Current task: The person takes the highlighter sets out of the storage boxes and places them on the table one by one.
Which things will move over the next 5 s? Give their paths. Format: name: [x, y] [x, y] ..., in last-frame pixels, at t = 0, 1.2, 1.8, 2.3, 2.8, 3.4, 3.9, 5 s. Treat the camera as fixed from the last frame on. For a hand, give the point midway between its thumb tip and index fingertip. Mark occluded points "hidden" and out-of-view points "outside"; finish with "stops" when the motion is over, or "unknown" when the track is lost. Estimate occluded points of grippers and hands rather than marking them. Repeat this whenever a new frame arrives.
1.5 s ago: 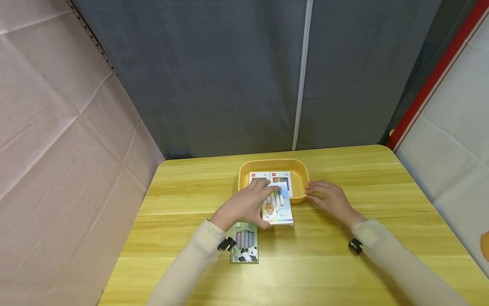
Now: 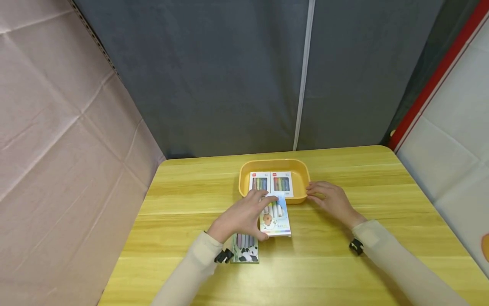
light blue cartoon highlighter set: [274, 216] [275, 220] [274, 222] [274, 226] [274, 231] [274, 234] [273, 236] [273, 238]
left hand: [273, 219] [273, 225] [272, 228] [272, 232] [273, 235] [273, 239] [272, 241] [272, 244]

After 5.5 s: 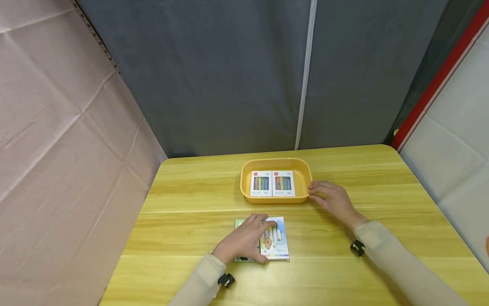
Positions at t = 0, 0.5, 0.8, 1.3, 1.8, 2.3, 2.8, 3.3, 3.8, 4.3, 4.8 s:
left hand: [273, 243] [272, 244] [271, 244] [271, 245] [271, 247] [271, 247] [270, 247] [271, 237] [270, 225] [270, 217] [274, 208]

